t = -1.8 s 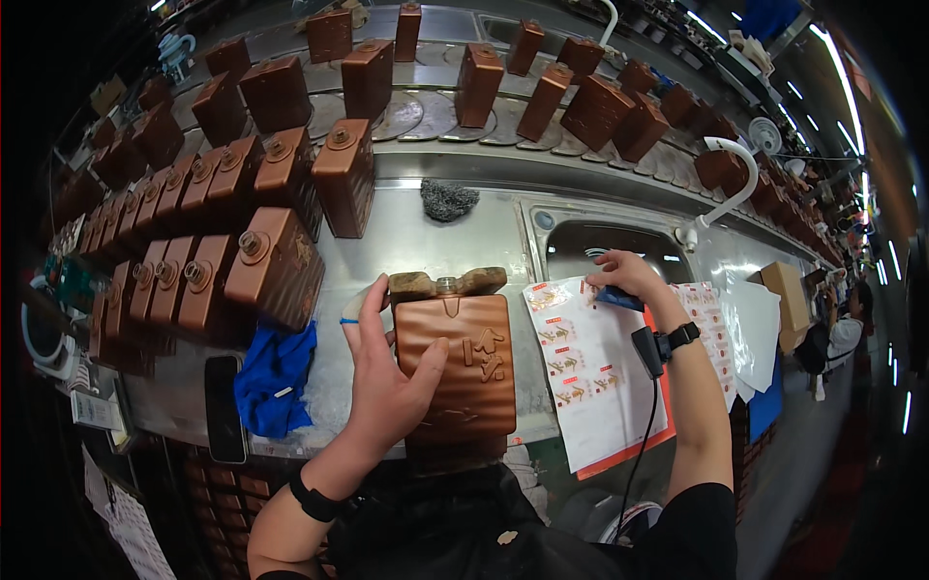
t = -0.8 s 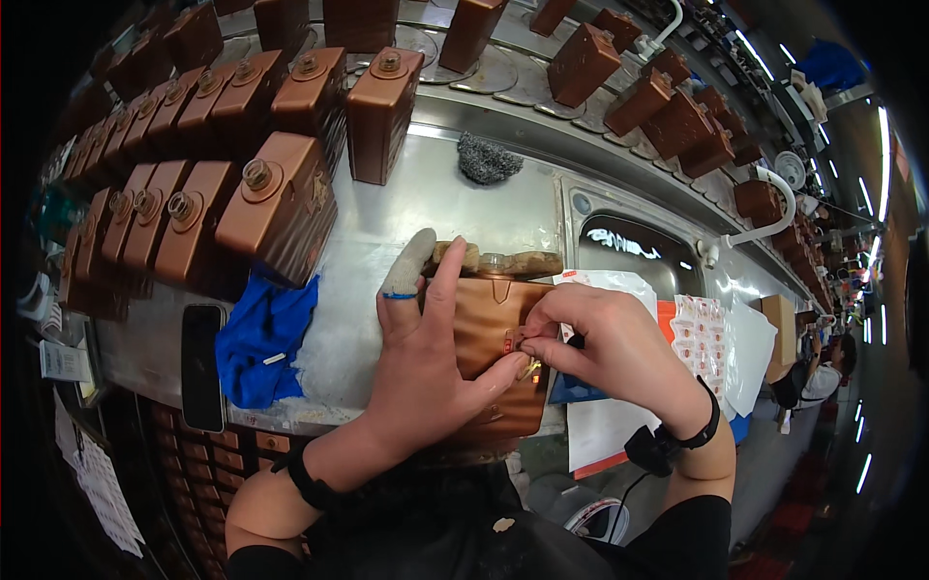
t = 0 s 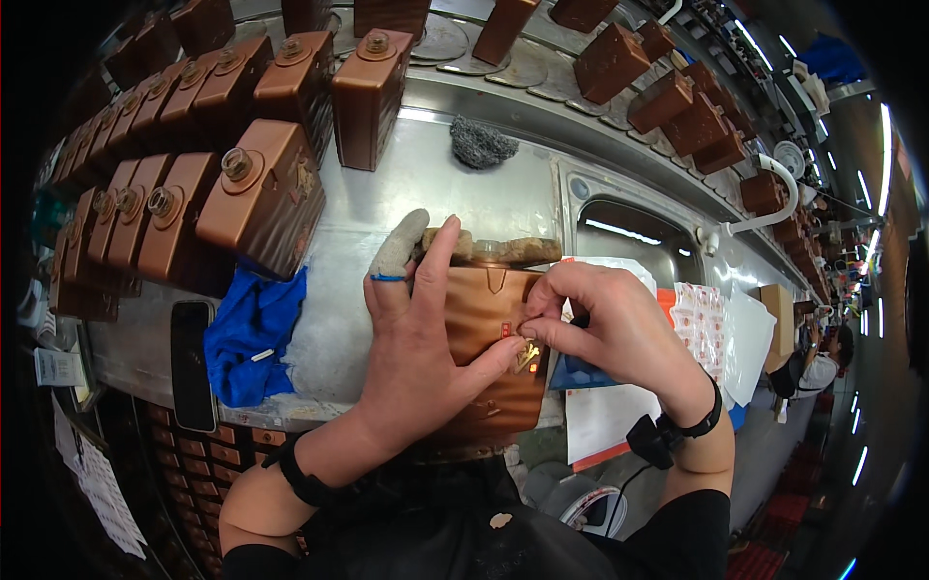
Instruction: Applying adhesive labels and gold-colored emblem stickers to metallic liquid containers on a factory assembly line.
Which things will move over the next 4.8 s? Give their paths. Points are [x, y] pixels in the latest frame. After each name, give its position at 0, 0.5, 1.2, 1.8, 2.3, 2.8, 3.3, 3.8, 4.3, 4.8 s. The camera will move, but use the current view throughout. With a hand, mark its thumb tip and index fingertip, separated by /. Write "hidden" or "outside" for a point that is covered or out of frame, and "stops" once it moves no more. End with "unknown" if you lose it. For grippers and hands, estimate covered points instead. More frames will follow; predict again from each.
copper-colored rectangular bottle: [483, 348] [481, 346] [479, 343] [477, 342] [481, 339] [483, 336] [455, 327] [456, 329] [453, 327] [440, 316]
dark blue scraper: [579, 371] [579, 370] [579, 367] [580, 363] [581, 381] [577, 369] [538, 288] [549, 247] [564, 405] [606, 382]
gold character sticker: [523, 347] [519, 344] [521, 340] [522, 334] [523, 333] [513, 308] stops
left hand: [501, 341]/[447, 224] [486, 328]/[448, 225] [490, 333]/[441, 219] [491, 331]/[442, 215] [495, 334]/[442, 219] [492, 362]/[458, 264] [491, 410]/[504, 354] [485, 402]/[500, 352] [475, 396]/[496, 343] [451, 425]/[473, 377]
right hand: [534, 329]/[546, 313] [530, 329]/[545, 310] [527, 327]/[539, 309] [528, 322]/[538, 306] [539, 331]/[560, 269] [541, 303]/[543, 259] [541, 302]/[532, 268] [537, 281]/[528, 251] [567, 415]/[559, 396] [593, 395]/[606, 369]

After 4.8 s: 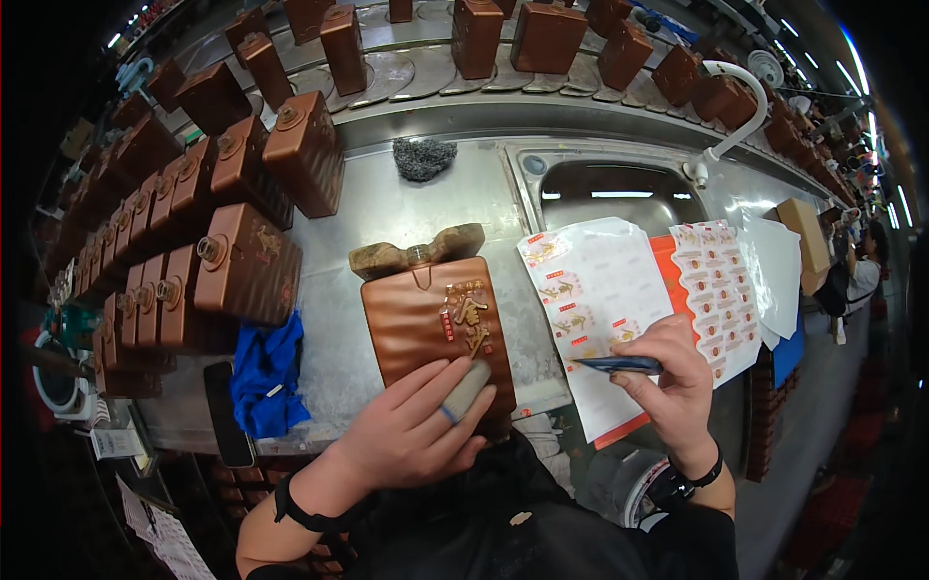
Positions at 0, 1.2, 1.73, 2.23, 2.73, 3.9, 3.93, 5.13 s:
copper-colored rectangular bottle: [437, 336] [447, 357] [452, 344] [419, 319] [423, 320] [434, 329] stops
dark blue scraper: [620, 364] [753, 327] [718, 400] [697, 404] [728, 413] [511, 430] [513, 431] [597, 211]
blue cloth: [269, 377] [436, 292] [422, 336] [422, 348] [419, 365] [273, 390] stops
gold character sticker: [467, 315] [467, 315] [467, 315] [467, 315] [467, 315] [440, 311] [440, 311] [439, 319]
red and gold emblem sticker: hidden hidden [729, 364] [707, 376] [749, 372] [443, 387] [443, 388] [553, 188]
left hand: [472, 438]/[480, 389] [441, 367]/[452, 292] [440, 410]/[444, 325] [471, 432]/[460, 341] [424, 422]/[438, 378] [433, 398]/[372, 326] [433, 399]/[371, 326] [440, 421]/[369, 331]
right hand: [610, 380]/[616, 351] [767, 320]/[760, 308] [728, 361]/[729, 370] [712, 374]/[706, 386] [747, 379]/[746, 370] [453, 396]/[452, 367] [454, 397]/[453, 367] [555, 194]/[566, 199]

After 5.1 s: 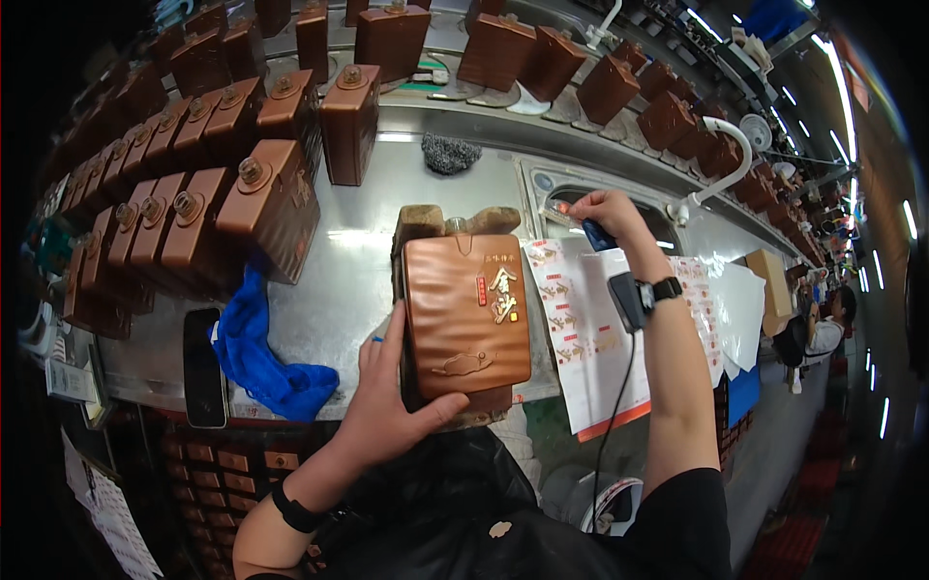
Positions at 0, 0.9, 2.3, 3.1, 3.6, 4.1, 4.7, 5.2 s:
copper-colored rectangular bottle: [466, 312] [460, 310] [457, 304] [457, 304] [456, 304] [454, 306] [446, 307] [447, 302]
dark blue scraper: [598, 235] [545, 403] [526, 405] [526, 403] [527, 403] [525, 402] [547, 383] [522, 411]
gold character sticker: [499, 289] [503, 285] [499, 280] [499, 279] [498, 279] [493, 280] [484, 284] [481, 282]
red and gold emblem sticker: [562, 209] [466, 369] [457, 366] [457, 364] [457, 363] [452, 364] stops
left hand: [457, 404]/[390, 305] [471, 418]/[394, 300] [448, 377]/[389, 296] unknown
right hand: [563, 214]/[571, 220] [490, 370]/[492, 361] [475, 366]/[486, 349] unknown

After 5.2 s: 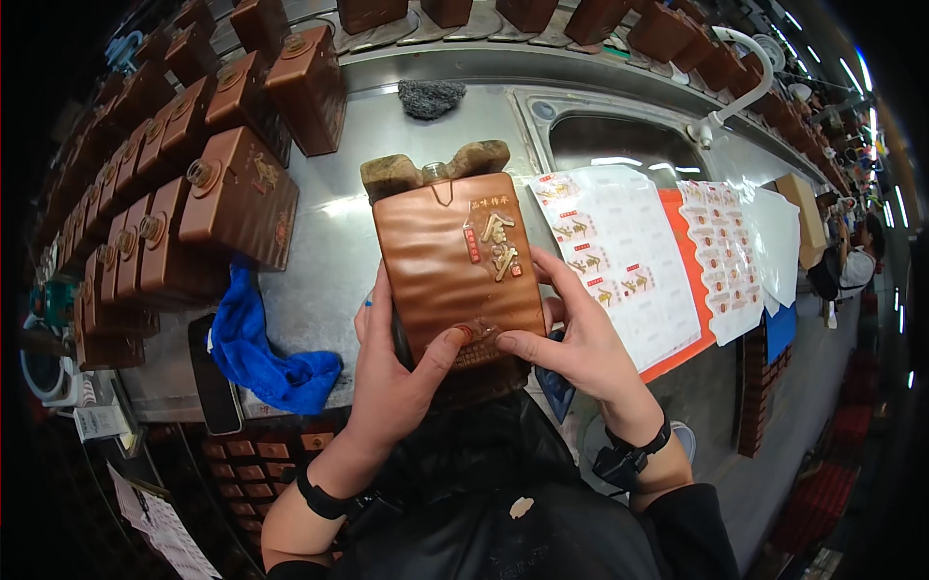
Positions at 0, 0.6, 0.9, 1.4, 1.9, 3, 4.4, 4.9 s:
dark blue scraper: [555, 386] [554, 383] [555, 383] [557, 388] [567, 380] [552, 355] [485, 380] [583, 339]
left hand: [457, 338]/[392, 262] [478, 343]/[401, 264] [478, 346]/[401, 263] [472, 332]/[389, 248] [460, 320]/[386, 250] [479, 384]/[385, 273] [467, 387]/[411, 299] [459, 397]/[480, 363]
right hand: [501, 344]/[525, 250] [496, 341]/[513, 252] [498, 342]/[512, 253] [501, 350]/[514, 255] [519, 326]/[521, 261] [561, 349]/[546, 318] [521, 389]/[488, 364] [566, 351]/[578, 322]

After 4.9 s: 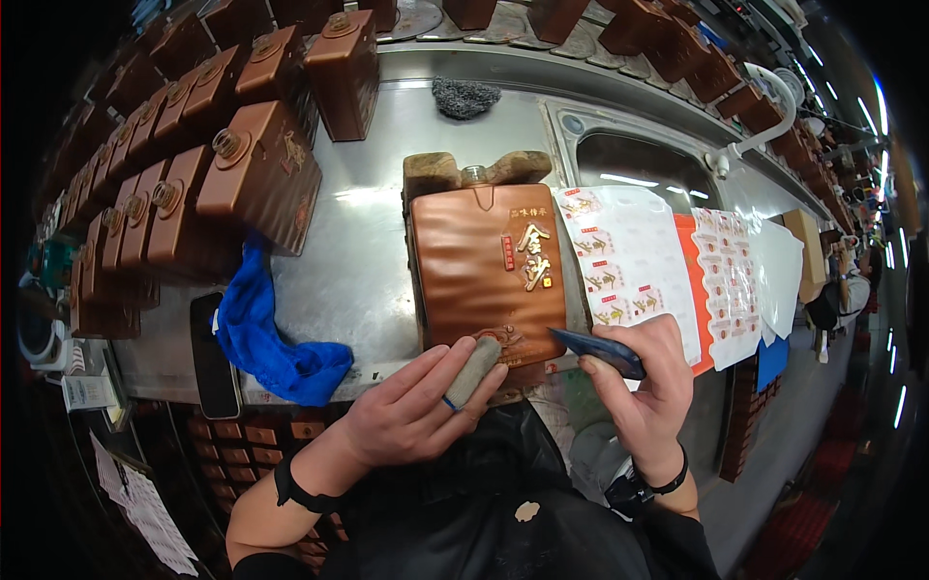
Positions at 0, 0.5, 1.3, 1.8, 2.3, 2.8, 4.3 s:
dark blue scraper: [601, 351] [620, 352] [625, 359] [622, 360] [618, 355] [627, 356] [612, 353]
gold character sticker: [530, 251] [525, 245] [520, 245] stops
red and gold emblem sticker: [496, 342] [491, 339] [492, 335] [483, 334] [486, 330] [481, 334] [478, 338]
left hand: [470, 400]/[495, 367] [451, 398]/[485, 371] [460, 389]/[501, 367] [428, 399]/[483, 376] [450, 399]/[510, 366] [466, 394]/[518, 367] [441, 406]/[485, 377]
right hand: [582, 361]/[598, 334] [600, 360]/[619, 335] [607, 369]/[628, 343] [603, 372]/[624, 345] [598, 366]/[620, 338] [610, 366]/[630, 341] [594, 361]/[614, 336]

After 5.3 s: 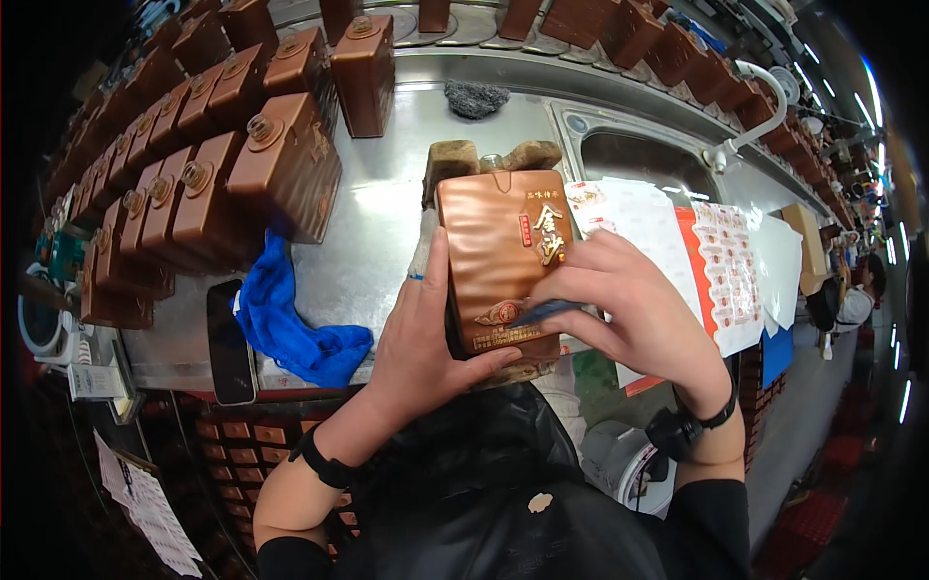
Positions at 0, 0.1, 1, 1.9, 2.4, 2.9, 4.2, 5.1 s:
dark blue scraper: [546, 312] [508, 306] [511, 357] [638, 330] [629, 336] [622, 343] [490, 383] [606, 291]
gold character sticker: [544, 229] [542, 208] [551, 230] [544, 234] [539, 230] [543, 227] stops
left hand: [505, 360]/[435, 235] [510, 357]/[432, 229] [499, 351]/[436, 225] [491, 378]/[515, 346] [502, 372]/[529, 329] [451, 385]/[477, 351] [451, 278]/[438, 232] [452, 270]/[425, 224]
right hand: [555, 322]/[548, 295] [519, 315]/[511, 288] [543, 372]/[518, 345] [625, 331]/[641, 318] [616, 342]/[631, 324] [607, 349]/[625, 325] [517, 387]/[491, 372] [591, 302]/[596, 278]

